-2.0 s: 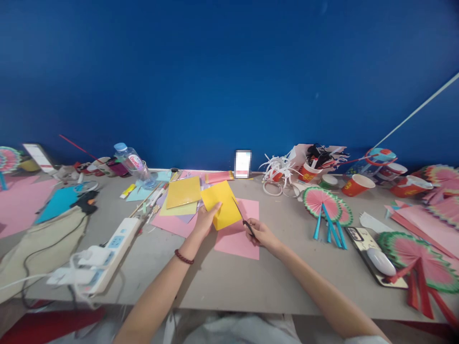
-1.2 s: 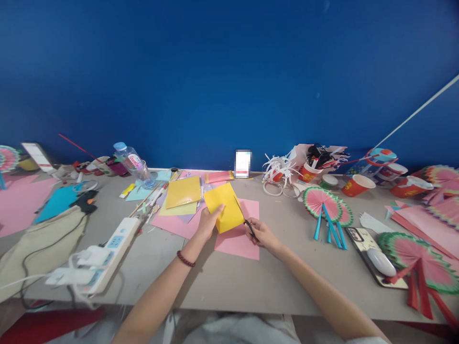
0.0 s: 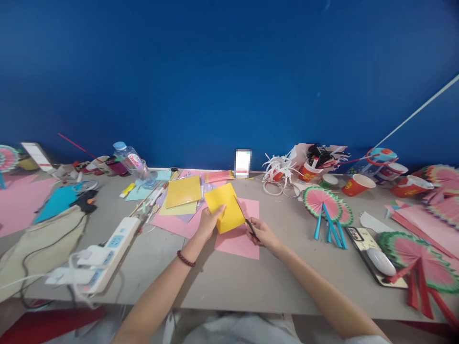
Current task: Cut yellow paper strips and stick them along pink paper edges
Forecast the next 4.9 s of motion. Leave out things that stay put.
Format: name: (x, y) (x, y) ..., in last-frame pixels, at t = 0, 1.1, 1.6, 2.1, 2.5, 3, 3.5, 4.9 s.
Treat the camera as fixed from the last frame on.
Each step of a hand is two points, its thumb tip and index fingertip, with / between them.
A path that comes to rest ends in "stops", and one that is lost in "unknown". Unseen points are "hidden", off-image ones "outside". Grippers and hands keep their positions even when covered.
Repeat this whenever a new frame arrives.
yellow paper sheet: (225, 207) (227, 209) (227, 209) (228, 211) (229, 211) (230, 212) (230, 212) (233, 215)
left hand: (225, 206)/(224, 204) (228, 208)/(227, 207) (228, 208)/(227, 208) (229, 210)/(229, 209) (229, 210)/(229, 210) (230, 211)/(230, 210) (231, 211)/(230, 211) (233, 213)/(233, 212)

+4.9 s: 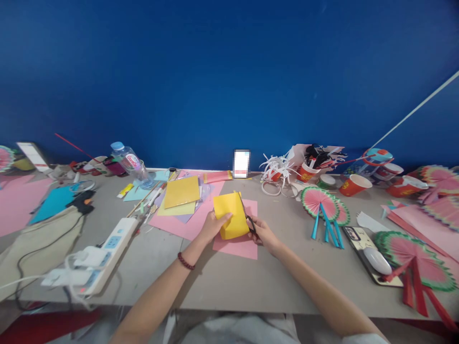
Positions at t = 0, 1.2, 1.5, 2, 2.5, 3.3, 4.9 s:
yellow paper sheet: (231, 215) (228, 217) (223, 222) (219, 219) (224, 213) (226, 210) (213, 196)
black-handled scissors: (248, 218) (246, 219) (259, 209) (249, 209) (244, 183) (256, 185) (244, 221)
yellow paper strip: hidden hidden hidden (235, 205) (237, 181) (244, 183) (244, 183)
left hand: (232, 214)/(231, 213) (226, 216)/(229, 210) (221, 216)/(231, 208) (218, 217)/(233, 208) (221, 208)/(220, 206) (230, 212)/(227, 206) (219, 203)/(216, 202)
right hand: (246, 219)/(245, 224) (245, 222)/(248, 229) (249, 217)/(255, 213) (243, 215)/(249, 212) (249, 186)/(245, 181) (250, 189)/(255, 189) (242, 225)/(246, 226)

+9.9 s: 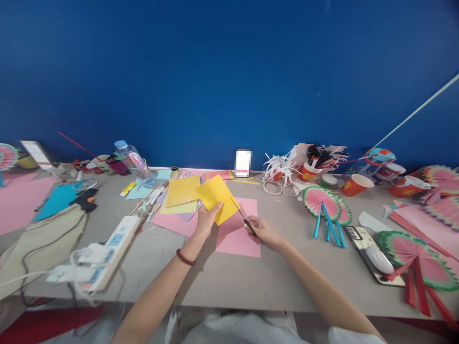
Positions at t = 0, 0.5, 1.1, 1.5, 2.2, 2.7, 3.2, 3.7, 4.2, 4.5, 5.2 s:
yellow paper sheet: (218, 199) (219, 200) (224, 204) (225, 205) (225, 205) (225, 204) (224, 204) (225, 205) (227, 207) (229, 208) (233, 211)
left hand: (223, 202)/(219, 199) (224, 204)/(222, 201) (231, 209)/(228, 207) (230, 209)/(229, 208) (230, 209)/(228, 207) (230, 209)/(228, 207) (229, 209)/(227, 207) (229, 209)/(227, 206) (232, 211)/(230, 209) (234, 213)/(232, 210) (237, 215)/(235, 211)

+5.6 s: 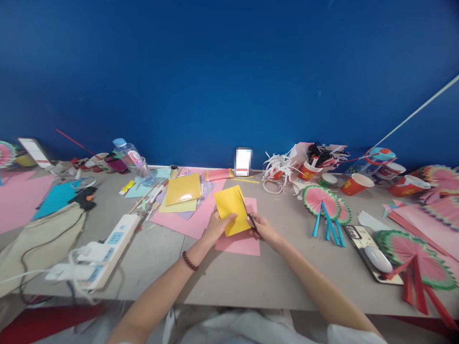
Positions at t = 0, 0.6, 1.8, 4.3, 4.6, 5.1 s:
yellow paper sheet: (232, 210) (232, 210) (234, 213) (224, 227) (223, 227) (218, 236)
black-handled scissors: (248, 215) (248, 215) (248, 215) (242, 227) stops
left hand: (237, 214)/(235, 211) (237, 214)/(234, 211) (239, 216)/(236, 212) (222, 201)/(238, 203) (222, 209)/(236, 202) (222, 212)/(235, 199)
right hand: (246, 217)/(249, 222) (245, 217)/(249, 222) (245, 217)/(250, 222) (243, 232)/(247, 234) stops

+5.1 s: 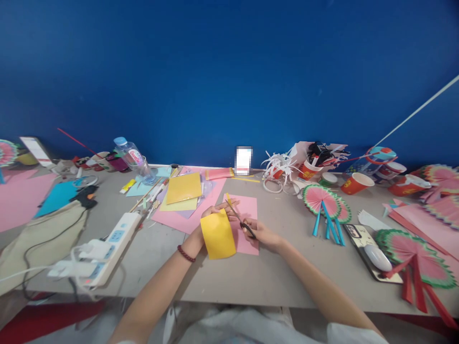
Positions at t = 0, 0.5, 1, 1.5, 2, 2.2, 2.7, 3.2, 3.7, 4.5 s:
yellow paper sheet: (218, 234) (216, 249) (217, 254) (217, 250) (219, 252) (220, 252) (218, 251) (215, 249) (214, 251) (210, 240)
black-handled scissors: (242, 225) (252, 210) (251, 209) (257, 197) (247, 195) (245, 197) (255, 185) (259, 176) (258, 176) (235, 230)
yellow paper strip: (232, 206) (228, 204) (230, 206) (229, 201) (226, 202) (228, 202) (238, 195) (243, 184) stops
left hand: (223, 211)/(235, 198) (227, 213)/(236, 205) (230, 220)/(238, 203) (225, 215)/(230, 196) (227, 215)/(231, 198) (228, 217)/(231, 199) unknown
right hand: (242, 230)/(246, 231) (245, 221)/(252, 216) (242, 218)/(250, 214) (247, 203)/(255, 200) (237, 202)/(246, 198) (238, 204)/(248, 198) (251, 190)/(257, 188) (258, 184)/(261, 181) (257, 182)/(261, 178) (228, 241)/(239, 232)

